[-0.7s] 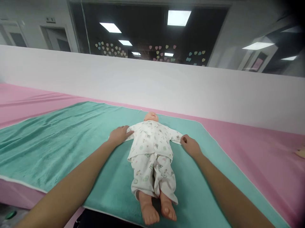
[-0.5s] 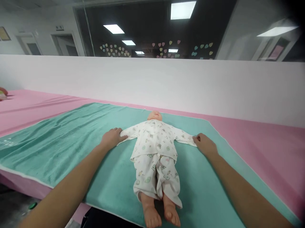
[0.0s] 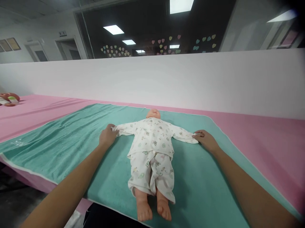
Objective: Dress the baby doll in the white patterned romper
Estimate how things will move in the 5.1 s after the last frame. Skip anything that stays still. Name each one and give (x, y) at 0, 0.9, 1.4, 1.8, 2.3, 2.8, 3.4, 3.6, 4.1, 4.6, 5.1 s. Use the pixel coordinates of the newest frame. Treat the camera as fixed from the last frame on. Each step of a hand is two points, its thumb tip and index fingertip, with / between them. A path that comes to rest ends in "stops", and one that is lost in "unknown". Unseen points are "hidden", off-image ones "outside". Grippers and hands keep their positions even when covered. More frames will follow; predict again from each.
left hand: (119, 130)/(115, 128) (107, 127)/(105, 125) (103, 127)/(101, 125) (112, 130)/(114, 126) (129, 135)/(126, 126) (134, 157)/(136, 151) (140, 189)/(144, 187) (140, 196)/(147, 196) (142, 226)/(143, 209) (130, 219)/(133, 226) (133, 215)/(134, 207)
right hand: (194, 135)/(195, 134) (201, 133)/(202, 132) (202, 132)/(205, 133) (199, 133)/(201, 133) (183, 138)/(184, 130) (171, 151)/(169, 148) (161, 188)/(168, 182) (161, 185)/(168, 181) (151, 212)/(156, 201) (153, 227)/(154, 226) (165, 198)/(174, 195)

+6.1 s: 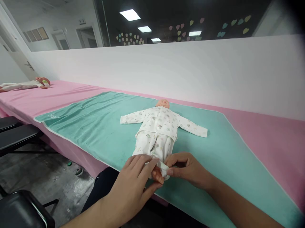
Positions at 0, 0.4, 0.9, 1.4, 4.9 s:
left hand: (158, 183)/(161, 163) (153, 184)/(159, 179) (157, 191)/(163, 197) (160, 189)/(168, 182) (149, 150)/(162, 140)
right hand: (168, 172)/(169, 174) (167, 197)/(165, 196) (168, 169)/(174, 187) (169, 152)/(176, 168) unknown

